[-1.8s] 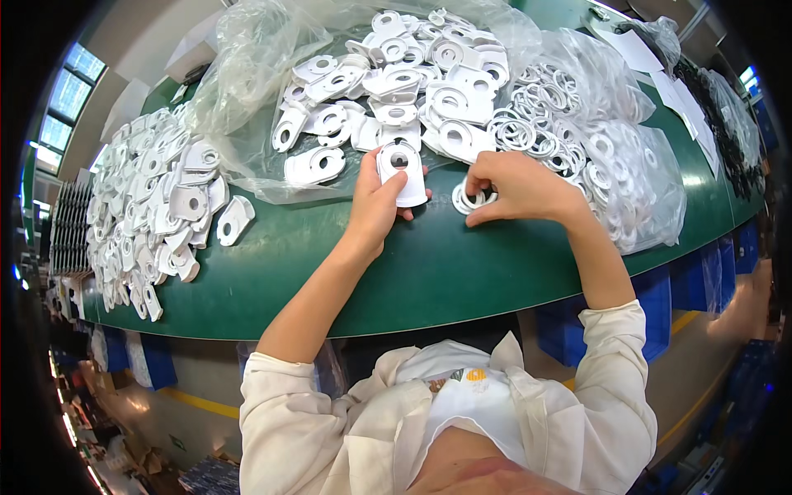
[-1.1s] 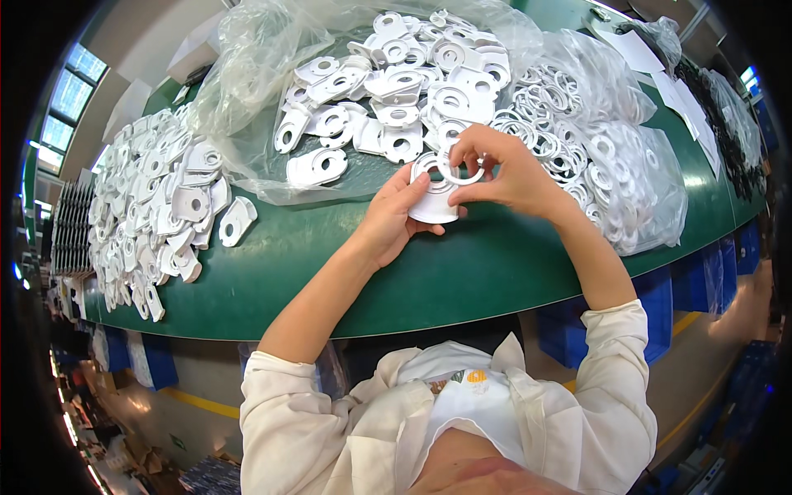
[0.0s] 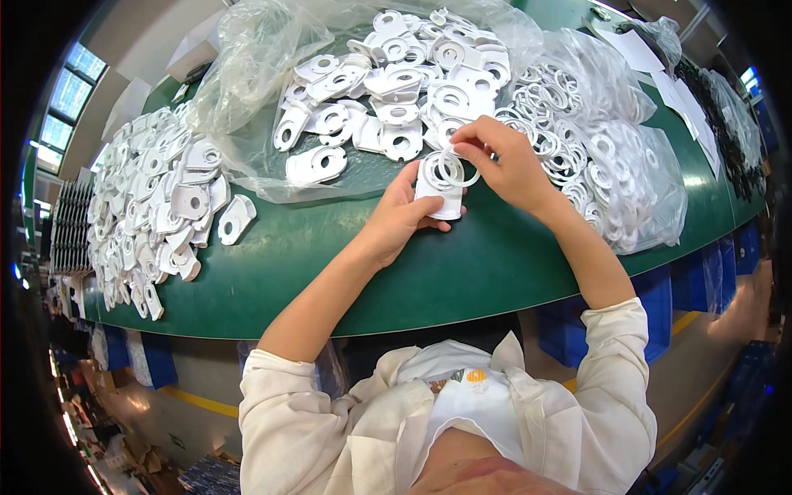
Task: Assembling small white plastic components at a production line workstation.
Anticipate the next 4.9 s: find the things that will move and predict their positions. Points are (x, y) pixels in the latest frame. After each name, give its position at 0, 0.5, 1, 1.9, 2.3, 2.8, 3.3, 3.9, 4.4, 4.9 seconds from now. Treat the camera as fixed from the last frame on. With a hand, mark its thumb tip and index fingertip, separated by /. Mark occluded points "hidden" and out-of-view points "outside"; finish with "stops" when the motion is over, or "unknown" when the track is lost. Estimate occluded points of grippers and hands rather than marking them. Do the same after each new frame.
white plastic plate with round hole: (439, 189) (446, 195) (443, 197) (446, 199) (441, 196) (444, 217) (441, 219) (452, 179) (452, 191) (448, 206)
thin white plastic ring: (458, 168) (451, 176) (453, 181) (455, 181) (452, 181) (452, 202) (450, 204) (441, 175) (443, 189) (436, 197)
left hand: (445, 198)/(444, 165) (447, 198)/(454, 169) (448, 196)/(452, 171) (451, 195)/(463, 173) (448, 191)/(449, 169) (435, 184)/(429, 194) (424, 170)/(428, 194) (420, 161)/(428, 169) (428, 176)/(425, 184) (423, 171)/(416, 184)
right hand: (461, 149)/(459, 142) (452, 162)/(452, 156) (452, 159)/(446, 155) (451, 166)/(452, 156) (455, 159)/(448, 160) (447, 179)/(460, 179) (444, 180)/(457, 183) (451, 151)/(442, 151) (449, 168)/(440, 168) (442, 176)/(447, 179)

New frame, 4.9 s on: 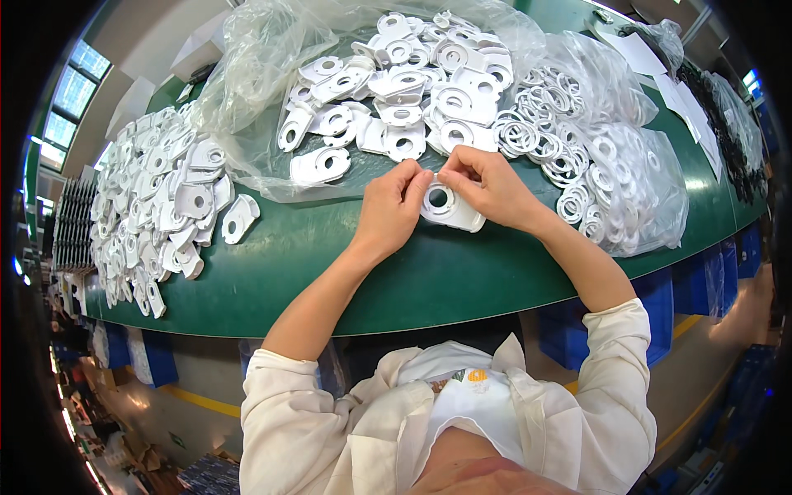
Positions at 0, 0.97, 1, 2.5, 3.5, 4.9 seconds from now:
white plastic plate with round hole: (450, 207) (345, 123) (300, 106) hidden hidden hidden
white plastic plate with round hole: (334, 120) (334, 120) (334, 120) (428, 184) (420, 182) (442, 184)
thin white plastic ring: (438, 198) (342, 118) (299, 101) hidden hidden hidden
flat white plastic washer: hidden hidden hidden (472, 126) (416, 165) (443, 168)
left hand: (426, 172)/(419, 185) (336, 133)/(335, 115) (302, 128)/(299, 110) (409, 154)/(436, 163) (415, 159)/(429, 159) (447, 201)/(449, 165)
right hand: (444, 177)/(449, 180) (498, 127)/(501, 128) (519, 123)/(522, 125) (491, 132)/(486, 119) (464, 156)/(457, 137) (510, 102)/(499, 92)

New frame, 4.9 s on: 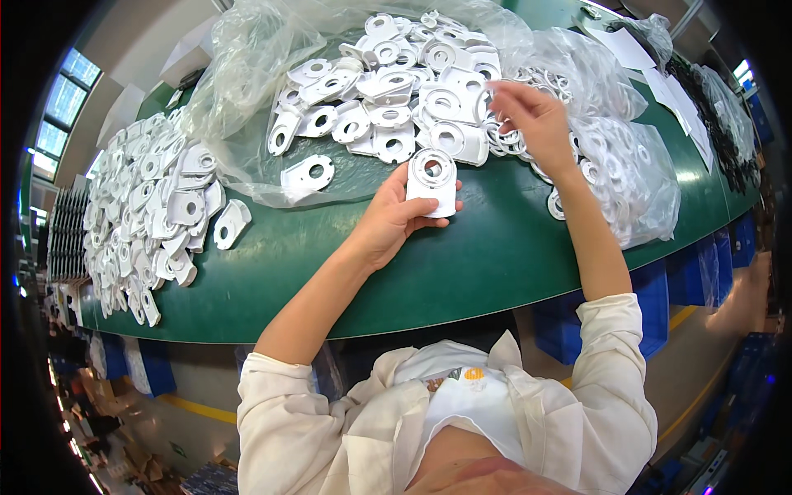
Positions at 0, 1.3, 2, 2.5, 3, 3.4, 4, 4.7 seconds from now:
white plastic plate with round hole: (432, 184) (432, 195) (428, 205) (446, 182) (440, 212) (429, 167) (422, 182) hidden
flat white plastic washer: (432, 168) (437, 177) (433, 192) (435, 180) (425, 203) (422, 152) (427, 166) hidden
thin white plastic ring: (488, 103) (441, 174) (437, 193) (432, 179) (425, 203) (424, 151) (427, 165) hidden
left hand: (438, 200)/(438, 165) (439, 192)/(443, 168) (415, 174)/(414, 181) (420, 168)/(425, 169) (417, 174)/(407, 187) (436, 186)/(419, 160) (415, 190)/(422, 169) (359, 154)/(352, 140)
right hand: (498, 100)/(487, 91) (445, 158)/(434, 149) (439, 167)/(442, 169) (442, 158)/(428, 154) (431, 184)/(433, 184) (442, 144)/(443, 145) (454, 159)/(442, 145) (572, 148)/(568, 141)

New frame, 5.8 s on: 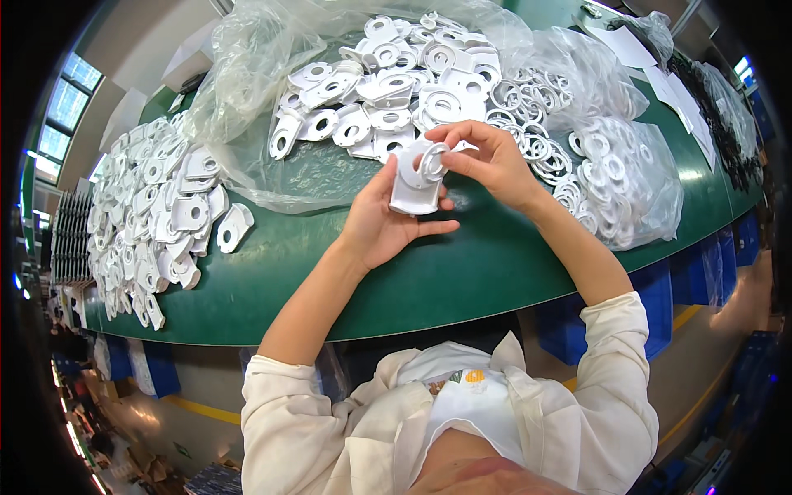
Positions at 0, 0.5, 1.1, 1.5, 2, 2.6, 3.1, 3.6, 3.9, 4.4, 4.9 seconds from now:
white plastic plate with round hole: (417, 179) (429, 196) (426, 185) (425, 183) (421, 183) (432, 200) (431, 215) (444, 180) (443, 195) (432, 169) (429, 185)
flat white plastic washer: (433, 162) (429, 181) (424, 171) (425, 168) (423, 169) (442, 186) (439, 200) (436, 176) (432, 192) (424, 154) (426, 167)
thin white plastic ring: hidden hidden (517, 115) (427, 166) (424, 165) (445, 185) (441, 200) (435, 175) (432, 192) (424, 153) (426, 166)
left hand: (395, 156)/(440, 166) (424, 172)/(441, 171) (423, 178)/(433, 165) (425, 199)/(433, 165) (423, 180)/(434, 166) (445, 196)/(444, 169) (425, 185)/(419, 192) (423, 173)/(427, 172) (421, 176)/(416, 188) (432, 180)/(422, 160) (429, 197)/(430, 173)
right hand: (445, 161)/(447, 156) (434, 173)/(432, 152) (513, 124)/(513, 117) (460, 175)/(451, 169) (465, 179)/(451, 170) (448, 165)/(440, 160) (440, 179)/(443, 177) (443, 156)/(432, 154) (438, 175)/(430, 173) (443, 149)/(439, 150) (441, 178)/(439, 161)

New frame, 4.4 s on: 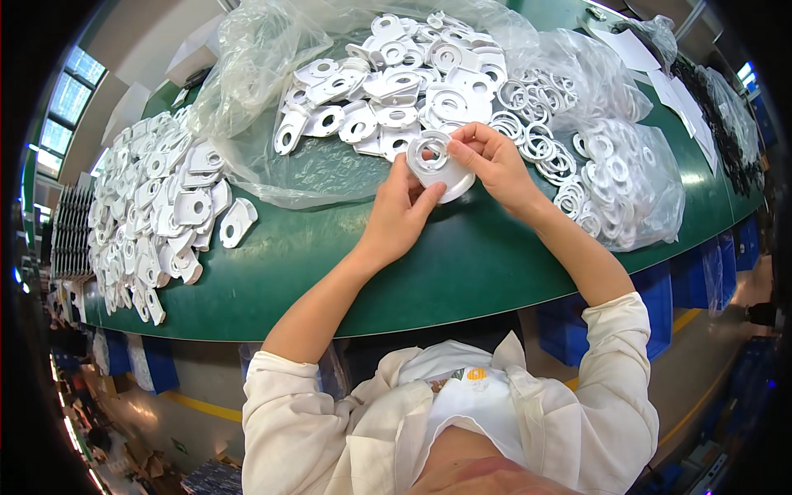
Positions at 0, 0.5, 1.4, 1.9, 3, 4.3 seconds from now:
white plastic plate with round hole: (441, 167) (434, 183) hidden hidden hidden hidden
white plastic plate with round hole: (463, 137) (463, 137) (463, 137) (447, 152) (445, 143) (427, 178)
flat white plastic washer: (431, 173) (431, 173) (431, 173) (431, 173) (447, 188) (416, 164)
left hand: (438, 179)/(428, 159) (435, 195)/(436, 171) (414, 167)/(415, 139) (425, 166)/(424, 147) (418, 159)/(411, 132) (417, 162)/(430, 158)
right hand: (450, 148)/(445, 149) (447, 177)/(444, 160) (578, 144)/(588, 137) (470, 162)/(472, 157) (458, 191)/(461, 187) (511, 118)/(504, 109)

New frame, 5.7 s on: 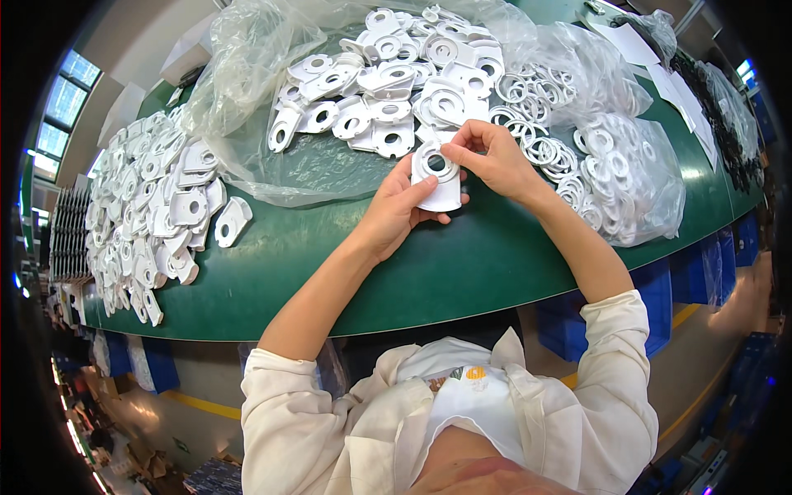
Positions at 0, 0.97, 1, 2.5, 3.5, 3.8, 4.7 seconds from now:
white plastic plate with round hole: (437, 177) (446, 187) (446, 187) (435, 213) (429, 166) (443, 179) (435, 159)
flat white plastic washer: (436, 162) (450, 171) (450, 171) (441, 199) (418, 151) (432, 178) (426, 145)
thin white plastic ring: (438, 161) (452, 171) (452, 171) (444, 201) (418, 149) (430, 177) (426, 144)
left hand: (437, 182)/(440, 154) (436, 171)/(452, 162) (437, 173)/(452, 163) (427, 179)/(421, 190) (402, 151)/(410, 164) (417, 159)/(428, 171) (433, 171)/(423, 157)
right hand: (443, 151)/(451, 154) (446, 158)/(438, 143) (445, 158)/(437, 144) (438, 176)/(450, 175) (443, 141)/(435, 146) (442, 151)/(434, 151) (447, 137)/(441, 141)

